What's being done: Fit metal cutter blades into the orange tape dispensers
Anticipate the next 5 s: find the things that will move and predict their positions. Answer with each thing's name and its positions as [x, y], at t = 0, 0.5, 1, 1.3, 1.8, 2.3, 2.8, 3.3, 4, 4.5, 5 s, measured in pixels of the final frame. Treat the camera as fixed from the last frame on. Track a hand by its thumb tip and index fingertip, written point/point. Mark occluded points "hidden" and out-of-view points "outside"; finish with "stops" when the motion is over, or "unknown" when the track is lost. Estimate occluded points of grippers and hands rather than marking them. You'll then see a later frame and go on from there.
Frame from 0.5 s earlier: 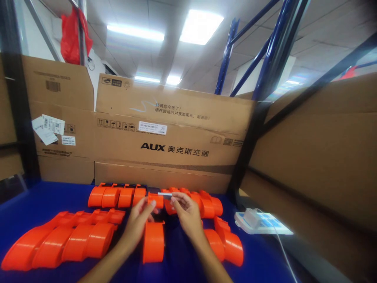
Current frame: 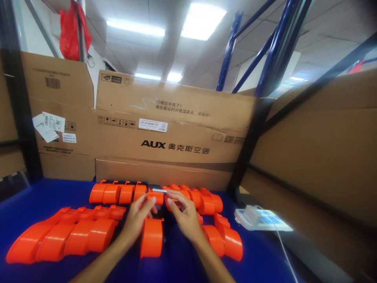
orange tape dispenser: [153, 230] [139, 217] [144, 222] [148, 225] [157, 234] [154, 231] [147, 221] [147, 222] [146, 221] [149, 227] [152, 233]
metal cutter blade: [160, 190] [140, 180] [147, 184] [152, 187] hidden hidden hidden hidden hidden hidden hidden
black roller: hidden hidden hidden [168, 205] [162, 196] [156, 194] [146, 187] [146, 187] [145, 186] [151, 190] [154, 194]
left hand: [155, 198]/[157, 201] [138, 186]/[139, 194] [145, 190]/[145, 196] [149, 193]/[149, 200] [161, 204]/[161, 199] [156, 202]/[156, 201] [146, 195]/[145, 199] [146, 195]/[145, 199] [146, 193]/[145, 196] [151, 199]/[149, 200] [156, 200]/[154, 200]
right hand: [169, 198]/[166, 193] [164, 209]/[160, 204] [162, 217]/[160, 211] [169, 203]/[168, 199] [170, 200]/[166, 193] [168, 200]/[165, 188] [162, 217]/[161, 215] [164, 222]/[158, 218] [161, 214]/[159, 210] [170, 198]/[167, 191] [174, 193]/[174, 188]

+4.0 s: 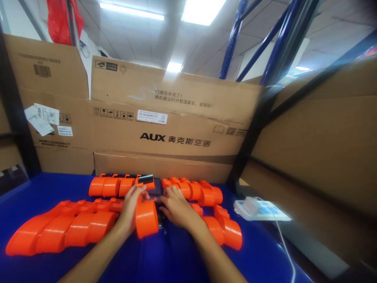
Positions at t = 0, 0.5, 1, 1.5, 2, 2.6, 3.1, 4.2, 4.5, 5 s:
orange tape dispenser: [147, 214] [150, 219] [152, 225] [153, 225] [153, 225] [153, 226] [153, 226] [153, 231] [153, 230] [153, 223]
black roller: [145, 179] [152, 184] [154, 187] [155, 188] [155, 187] [156, 189] [156, 190] hidden hidden hidden
blue plastic side cover: hidden [175, 192] [173, 189] [170, 189] [167, 189] [166, 195] [164, 196] [161, 197] [160, 197] [153, 192]
left hand: [146, 186]/[145, 190] [151, 192]/[149, 193] [156, 193]/[155, 193] [157, 192]/[156, 193] [157, 193]/[157, 192] [158, 195]/[158, 192] [158, 195]/[158, 192] [162, 201]/[164, 190] [161, 199]/[162, 189] [154, 193]/[159, 187]
right hand: [162, 207]/[160, 203] [171, 191]/[167, 184] [174, 186]/[175, 181] [170, 188]/[172, 187] [168, 193]/[170, 194] [167, 198]/[169, 203] [164, 199]/[166, 203] [166, 194]/[168, 189] [170, 191]/[166, 187] [181, 212]/[174, 207]

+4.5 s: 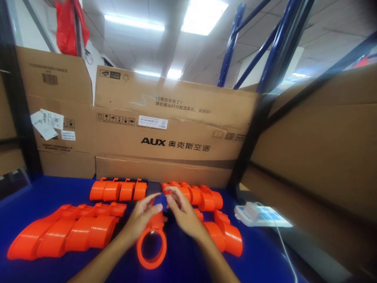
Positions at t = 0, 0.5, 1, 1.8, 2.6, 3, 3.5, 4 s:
orange tape dispenser: [153, 235] [154, 228] [167, 245] [167, 224] [165, 211] [152, 199] [151, 200] [169, 205]
blue plastic side cover: [160, 201] [153, 196] [164, 212] [154, 199] [160, 198] [163, 202] [164, 205] [169, 188]
left hand: [161, 204]/[162, 193] [154, 198]/[159, 191] [163, 215]/[165, 202] [154, 201]/[155, 189] [154, 200]/[151, 185] [153, 198]/[149, 183] [154, 198]/[147, 187] [166, 215]/[161, 190]
right hand: [169, 195]/[166, 192] [180, 217]/[174, 212] [175, 198]/[174, 195] [172, 194]/[173, 194] [168, 202]/[168, 189] [163, 213]/[164, 189] [162, 215]/[161, 194] [177, 197]/[176, 183]

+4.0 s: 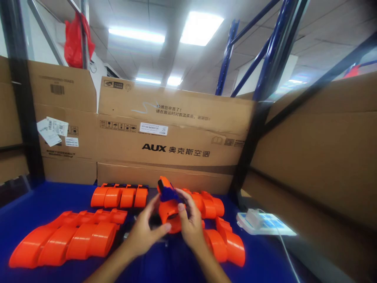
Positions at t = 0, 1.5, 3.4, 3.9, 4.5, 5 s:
orange tape dispenser: [170, 211] hidden [80, 199] stops
orange tape dispenser: [104, 237] [104, 237] [165, 234] [144, 237] [133, 233] [135, 233]
right hand: [178, 203]/[176, 189] [175, 199]/[173, 198] [176, 196]/[172, 192] [162, 201]/[158, 195] [152, 232]/[150, 227] [153, 233]/[151, 232]

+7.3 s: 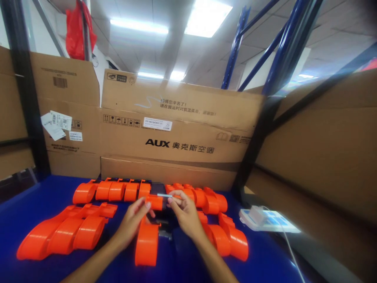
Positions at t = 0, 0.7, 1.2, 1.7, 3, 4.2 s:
orange tape dispenser: [147, 237] [149, 235] [146, 231] [140, 227] [150, 240] [148, 240]
metal cutter blade: [165, 196] [161, 192] [152, 190] [146, 186] hidden hidden
left hand: [150, 202]/[153, 205] [149, 201]/[151, 199] [146, 197]/[147, 199] [141, 193]/[141, 198] [151, 205]/[152, 200] [153, 206]/[153, 200]
right hand: [169, 198]/[170, 194] [172, 196]/[169, 190] [162, 205]/[160, 192] [149, 220]/[148, 206] [162, 201]/[159, 198] [163, 205]/[157, 200]

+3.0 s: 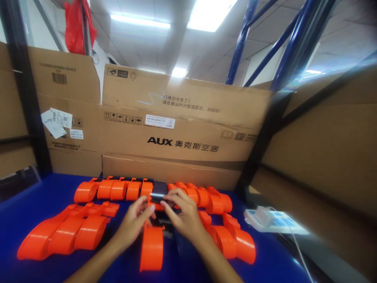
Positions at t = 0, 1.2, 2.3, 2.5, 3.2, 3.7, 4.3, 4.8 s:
orange tape dispenser: [153, 241] [151, 241] [145, 237] [143, 240] [145, 243] [147, 243] [149, 250] [158, 236]
black roller: [158, 197] [158, 198] [149, 196] [151, 198] [153, 200] [154, 201] [156, 204] [164, 196]
blue plastic side cover: hidden hidden hidden hidden hidden [187, 201] [168, 200] [177, 195]
left hand: [154, 204]/[155, 199] [155, 206]/[155, 199] [151, 205]/[150, 205] [152, 205]/[149, 207] [155, 208]/[153, 207] [156, 209]/[155, 208] [157, 210]/[157, 204] [165, 202]/[164, 192]
right hand: [165, 201]/[162, 198] [166, 205]/[160, 200] [178, 196]/[174, 194] [183, 204]/[180, 205] [188, 215]/[185, 215] [184, 200]/[181, 199] [172, 199]/[169, 195] [177, 198]/[179, 192]

